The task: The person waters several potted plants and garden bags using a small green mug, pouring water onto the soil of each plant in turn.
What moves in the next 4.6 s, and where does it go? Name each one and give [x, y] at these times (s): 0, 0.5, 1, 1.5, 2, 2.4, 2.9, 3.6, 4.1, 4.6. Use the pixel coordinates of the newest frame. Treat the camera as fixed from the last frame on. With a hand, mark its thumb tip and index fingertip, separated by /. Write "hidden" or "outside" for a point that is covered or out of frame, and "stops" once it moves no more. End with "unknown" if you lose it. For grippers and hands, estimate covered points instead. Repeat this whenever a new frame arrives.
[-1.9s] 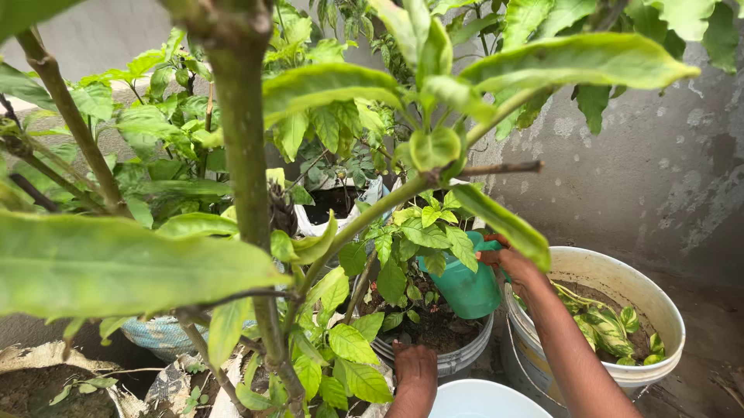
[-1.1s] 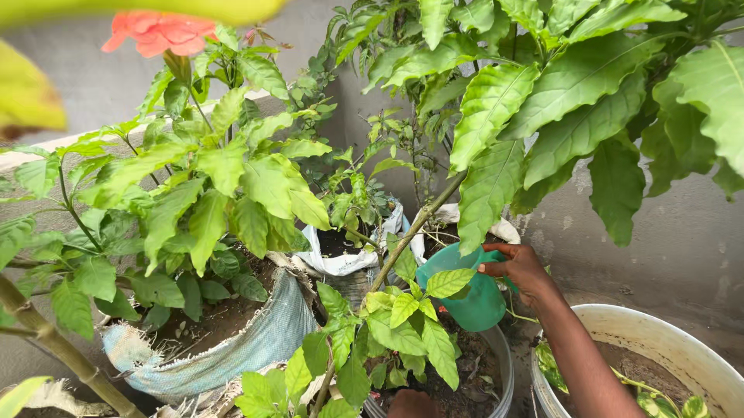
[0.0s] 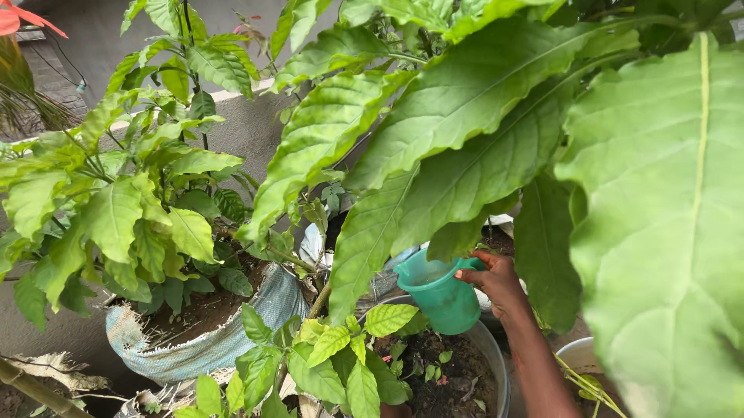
green plastic mug: [442, 289] [452, 283] [462, 288] [483, 294] [510, 289] [483, 282] [461, 288] [416, 295] [349, 252] [335, 255]
left hand: outside outside outside outside [428, 370]/[422, 322] [414, 310]/[414, 287] [401, 304]/[397, 295] outside [211, 342]/[173, 289] [195, 309]/[162, 263]
right hand: [460, 274]/[469, 253] [470, 271]/[477, 249] [482, 270]/[488, 247] [510, 276]/[516, 253] [538, 272]/[543, 247] [507, 260]/[510, 238] [482, 272]/[484, 251] [436, 270]/[434, 247] [393, 204]/[390, 200] [360, 221]/[360, 203]

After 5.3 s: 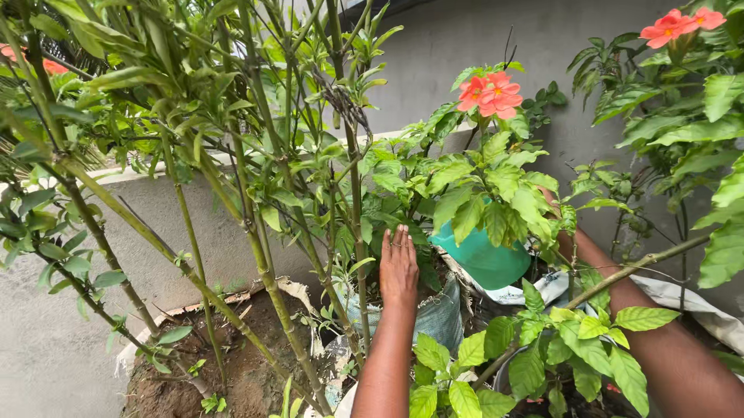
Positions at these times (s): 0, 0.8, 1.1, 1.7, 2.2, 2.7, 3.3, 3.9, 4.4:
green plastic mug: [484, 250] [467, 258] [448, 266] [438, 260] [432, 248] [452, 226] [465, 185] [462, 197] [460, 199]
left hand: [408, 267]/[409, 234] [441, 265]/[443, 246] [439, 272]/[444, 256] [434, 264]/[434, 247] [426, 252]/[423, 238] [432, 223]/[423, 199] [396, 264]/[389, 228] [404, 266]/[398, 233] [399, 271]/[397, 237]
right hand: [512, 215]/[512, 207] [527, 239]/[531, 232] [572, 259]/[564, 240] [458, 255]/[461, 224] [469, 241]/[442, 239] [488, 231]/[464, 221] [510, 193]/[500, 189] [496, 211]/[506, 203] [498, 215]/[497, 204]

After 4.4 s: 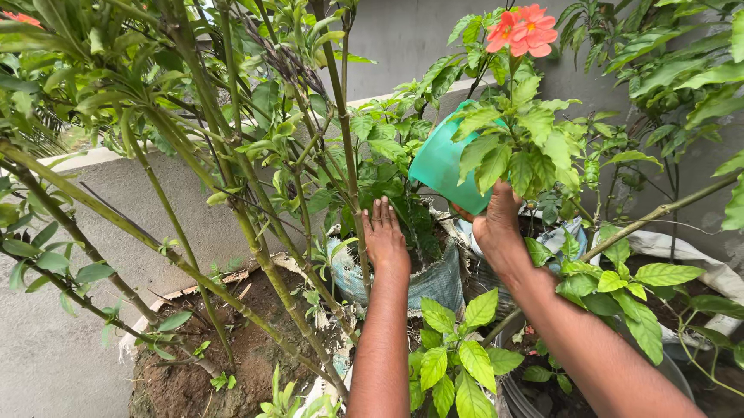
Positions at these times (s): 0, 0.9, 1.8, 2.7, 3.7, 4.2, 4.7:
green plastic mug: [453, 160] [459, 165] [460, 164] [455, 169] [453, 171] [441, 172] [423, 162]
left hand: [392, 239]/[389, 205] [392, 246]/[403, 208] [384, 251]/[384, 223] [389, 255]/[384, 224] [415, 208]/[399, 192] [445, 187]/[385, 170] [407, 171]/[384, 174]
right hand: [494, 174]/[491, 164] [497, 167]/[499, 162] [497, 170]/[497, 168] [494, 171]/[500, 171] [489, 176]/[503, 175] [476, 181]/[495, 176] [437, 197]/[457, 175]

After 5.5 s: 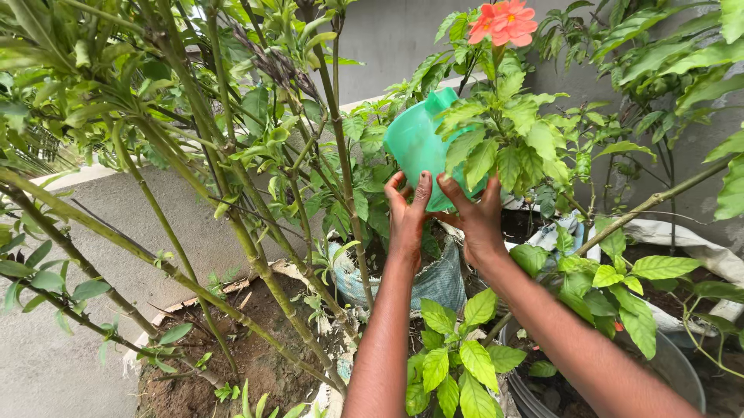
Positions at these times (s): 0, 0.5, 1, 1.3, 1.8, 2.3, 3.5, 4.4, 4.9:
green plastic mug: [428, 149] [389, 137] [386, 137] [377, 142] [379, 147] [380, 151] [380, 161] [377, 164] [377, 169]
left hand: [423, 178]/[404, 172] [417, 181]/[359, 157] [421, 185]/[360, 168] [404, 181]/[362, 163] [395, 173]/[335, 169] [391, 176]/[343, 170] [385, 176]/[338, 176] [372, 179]/[335, 182] [375, 180]/[339, 180]
right hand: [447, 181]/[467, 164] [410, 196]/[448, 139] [413, 198]/[437, 148] [425, 202]/[434, 160] [416, 263]/[420, 215] [420, 222]/[432, 184] [433, 208]/[411, 183] [433, 212]/[412, 185] [437, 215]/[415, 186]

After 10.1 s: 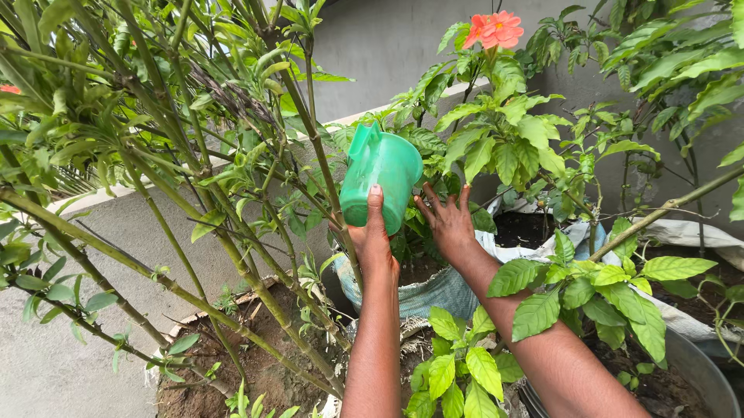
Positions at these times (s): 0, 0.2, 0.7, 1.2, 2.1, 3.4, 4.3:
left hand: [378, 190]/[334, 197] [376, 190]/[351, 191] [380, 191]/[355, 189] [379, 190]/[352, 187] [383, 190]/[341, 191] stops

